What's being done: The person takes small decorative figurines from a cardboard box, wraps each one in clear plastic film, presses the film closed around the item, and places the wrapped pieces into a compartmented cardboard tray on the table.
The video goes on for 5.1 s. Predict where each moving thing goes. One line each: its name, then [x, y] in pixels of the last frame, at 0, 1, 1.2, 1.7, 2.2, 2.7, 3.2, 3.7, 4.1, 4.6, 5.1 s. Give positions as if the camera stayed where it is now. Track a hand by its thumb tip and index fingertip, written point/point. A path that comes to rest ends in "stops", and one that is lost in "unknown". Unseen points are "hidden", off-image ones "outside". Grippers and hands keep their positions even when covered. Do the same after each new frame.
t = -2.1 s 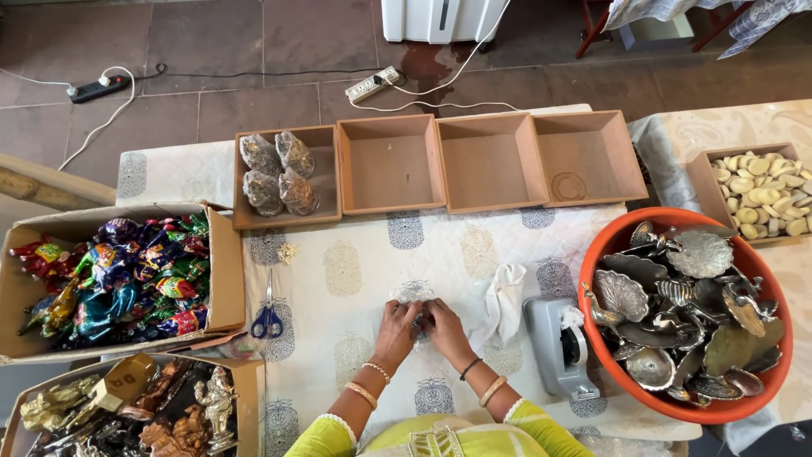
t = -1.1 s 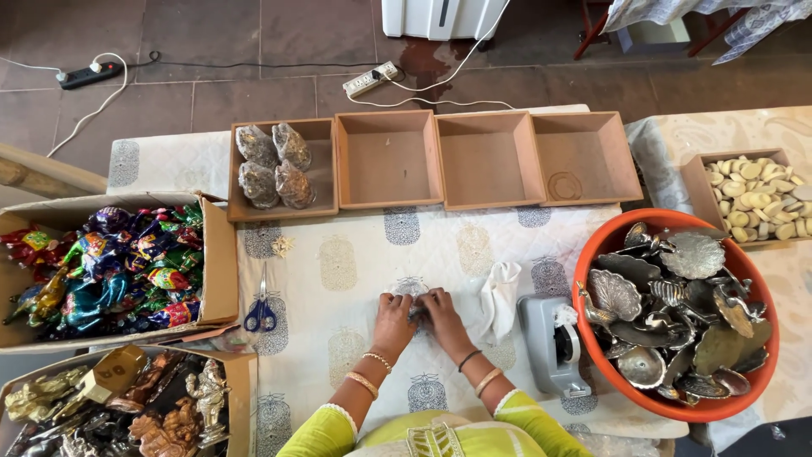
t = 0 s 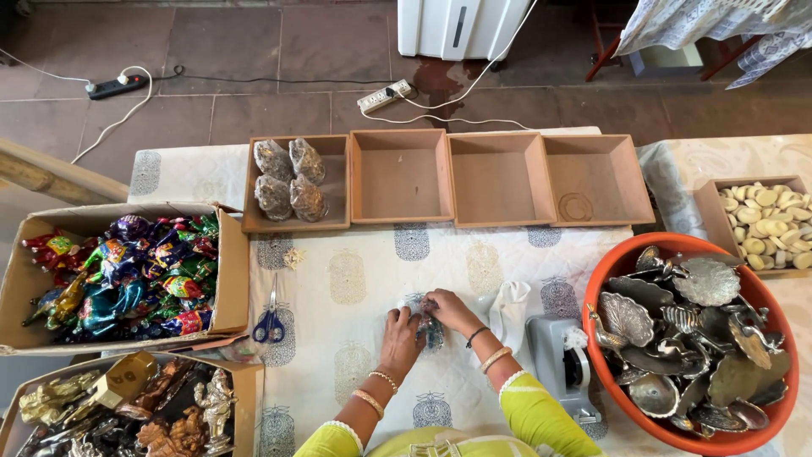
small blue figurine in clear plastic film: [426, 324] [423, 324] [424, 324] [423, 325] [425, 331] [422, 336] [420, 343] stops
left hand: [421, 337]/[419, 315] [417, 316]/[405, 298] [415, 317]/[409, 308] [412, 321]/[410, 307] [411, 319]/[413, 305] [408, 322]/[414, 316] [412, 328]/[414, 324] [421, 344]/[419, 329] [415, 342]/[417, 329] stops
right hand: [428, 308]/[423, 302] [427, 325]/[426, 311] [428, 325]/[425, 312] [428, 327]/[427, 311] [435, 331]/[429, 316] [428, 328]/[427, 315] [430, 332]/[426, 325] [433, 335]/[428, 332] [434, 340]/[424, 331] [435, 340]/[426, 330] [437, 354]/[424, 333]

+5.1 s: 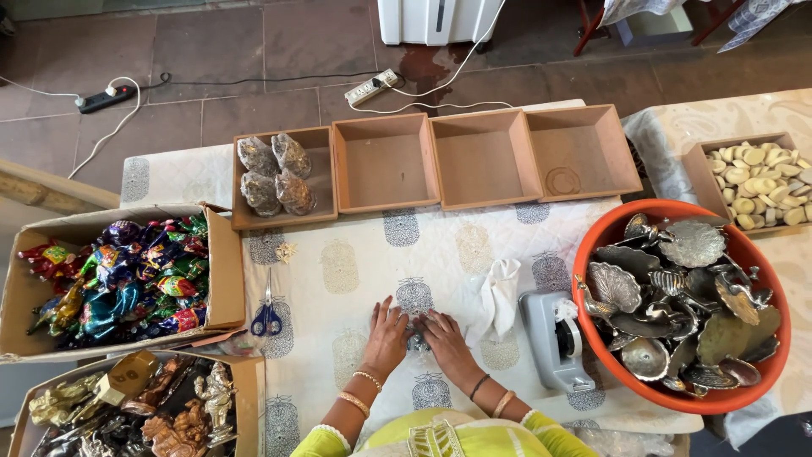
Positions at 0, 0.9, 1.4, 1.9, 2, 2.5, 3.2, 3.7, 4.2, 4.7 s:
small blue figurine in clear plastic film: [415, 331] [416, 313] [416, 315] [421, 315] [422, 311] [420, 311] [422, 309] [423, 307] [423, 300] [417, 298]
left hand: [408, 331]/[407, 317] [405, 308]/[408, 291] [404, 313]/[410, 291] [406, 312]/[415, 291] [407, 313]/[416, 292] [408, 311]/[410, 286] [408, 309]/[414, 292] [410, 308]/[415, 283] [408, 302]/[419, 283] [400, 293]/[414, 275]
right hand: [430, 337]/[416, 318] [426, 314]/[415, 294] [429, 311]/[417, 292] [431, 295]/[428, 285] [434, 291]/[428, 283] [424, 292]/[422, 290] [425, 291]/[421, 289] [434, 308]/[421, 287] [471, 328]/[473, 312] [602, 384]/[602, 375]

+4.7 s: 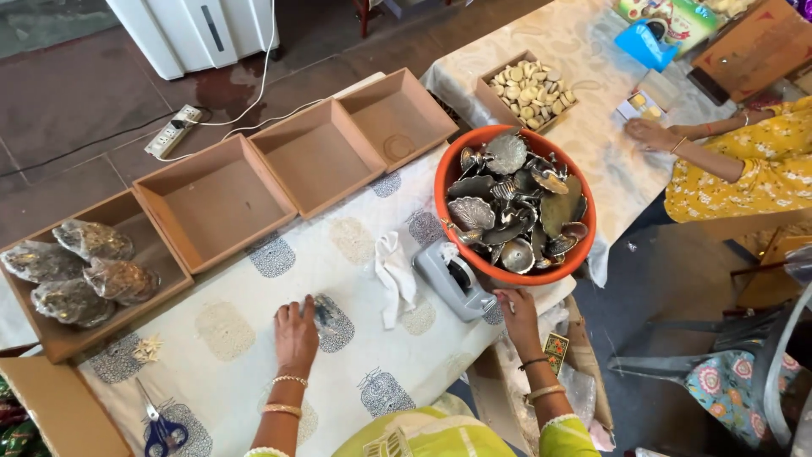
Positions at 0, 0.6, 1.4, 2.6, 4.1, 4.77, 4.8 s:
right hand: [501, 295]/[498, 288] [492, 291]/[492, 293] [500, 312]/[496, 311] [317, 294]/[322, 295] [323, 302]/[315, 302] [322, 314]/[308, 295] [322, 315]/[307, 297]

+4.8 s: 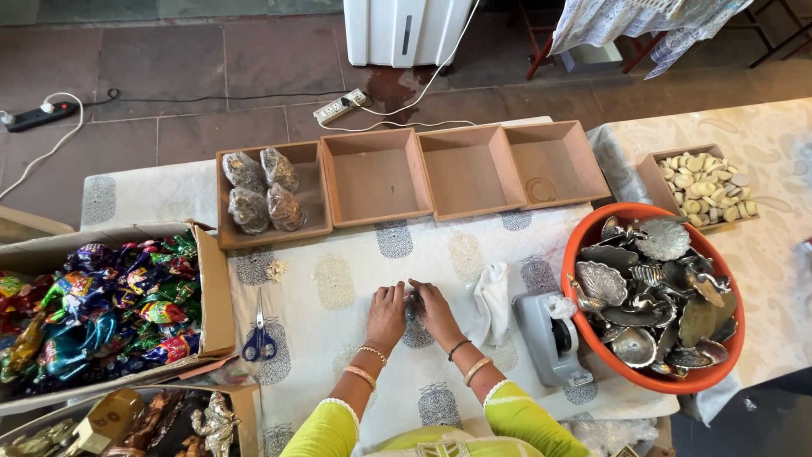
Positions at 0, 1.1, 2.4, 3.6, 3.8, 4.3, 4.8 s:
right hand: [416, 301]/[411, 279] [415, 308]/[402, 295] [417, 311]/[413, 292] [583, 363]/[587, 363] [593, 365]/[595, 366] [590, 387]/[590, 384] [545, 392]/[542, 394]

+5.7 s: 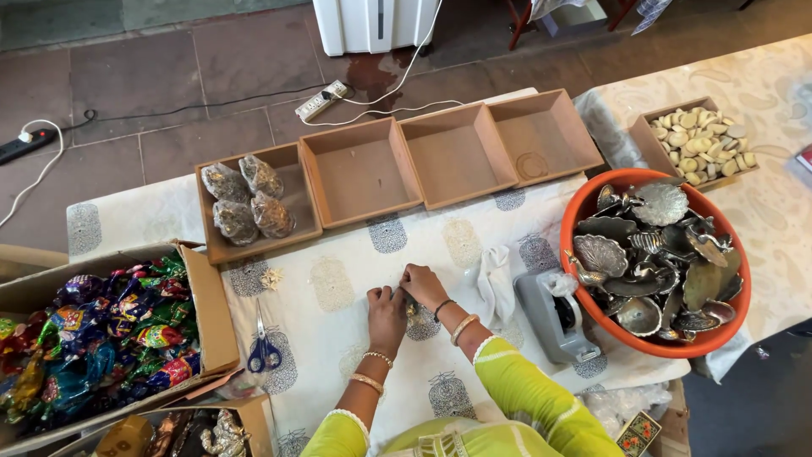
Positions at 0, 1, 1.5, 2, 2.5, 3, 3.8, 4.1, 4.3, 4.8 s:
small blue figurine in clear plastic film: [412, 306] [412, 307] [412, 308] [398, 307] [394, 311] [403, 313] [416, 301] stops
left hand: [400, 303]/[402, 291] [401, 307]/[395, 292] [400, 308]/[393, 291] [395, 314]/[386, 290] [394, 318]/[387, 294] [391, 317]/[385, 297] [414, 312]/[405, 281] [411, 311]/[406, 286] stops
right hand: [401, 280]/[405, 280] [409, 294]/[405, 290] [409, 293]/[403, 289] [403, 304]/[392, 294] [401, 306]/[392, 298] [416, 302]/[411, 295] [417, 315]/[429, 294] [422, 313]/[432, 297] [428, 313]/[432, 300] [419, 334]/[424, 320]

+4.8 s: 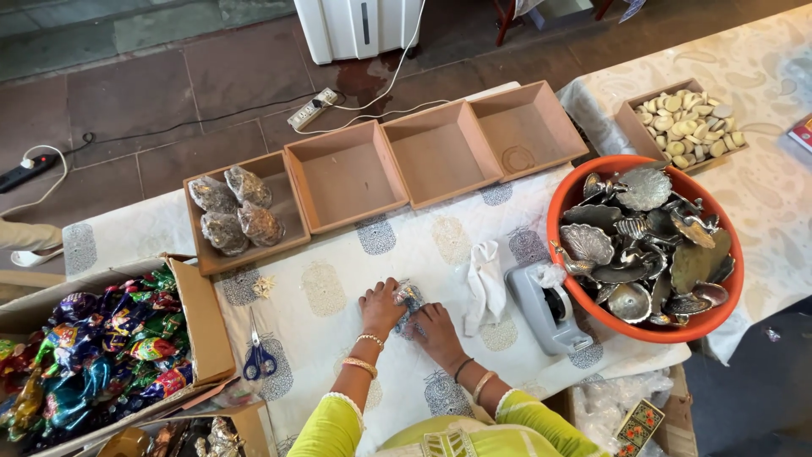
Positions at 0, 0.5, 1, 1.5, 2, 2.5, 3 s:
right hand: [409, 332]/[413, 317] [412, 318]/[413, 313] [411, 316]/[413, 309] [419, 303]/[417, 292] [412, 319]/[412, 311] stops

